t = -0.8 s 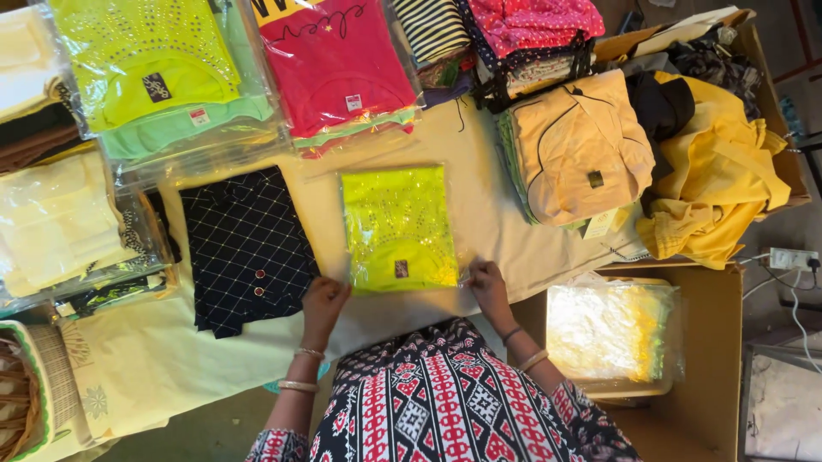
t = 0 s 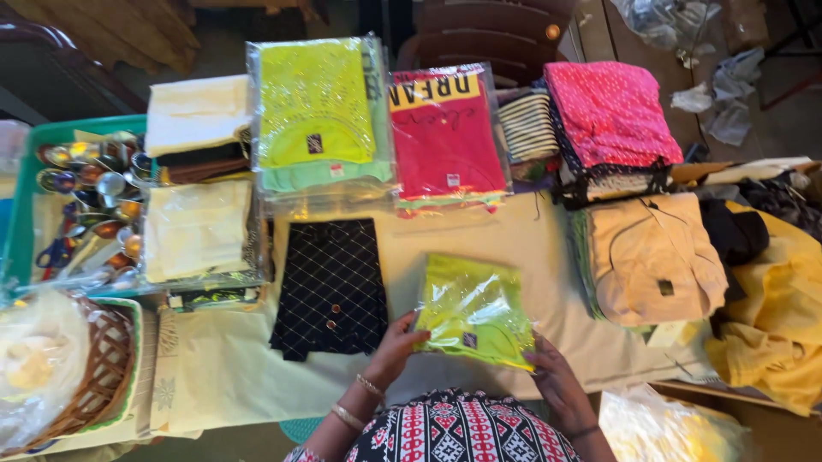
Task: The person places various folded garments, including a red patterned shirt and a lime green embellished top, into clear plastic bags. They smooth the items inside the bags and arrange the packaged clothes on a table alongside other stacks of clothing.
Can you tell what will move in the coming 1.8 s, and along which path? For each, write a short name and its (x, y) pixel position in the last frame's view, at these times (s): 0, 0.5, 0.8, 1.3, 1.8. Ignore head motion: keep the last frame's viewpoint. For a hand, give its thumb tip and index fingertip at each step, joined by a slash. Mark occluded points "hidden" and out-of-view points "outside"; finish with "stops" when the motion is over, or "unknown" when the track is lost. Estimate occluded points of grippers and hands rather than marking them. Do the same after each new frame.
lime green top in clear plastic bag: (473, 312) (361, 136) (304, 115) (295, 108) (297, 104)
left hand: (427, 332)/(432, 315) (292, 204)/(290, 170) (256, 159)/(252, 149) (254, 136)/(232, 115) (316, 77)/(307, 44)
right hand: (526, 356)/(520, 331) (437, 213)/(439, 161) (364, 161)/(372, 128) (358, 161)/(363, 129) (314, 182)/(307, 144)

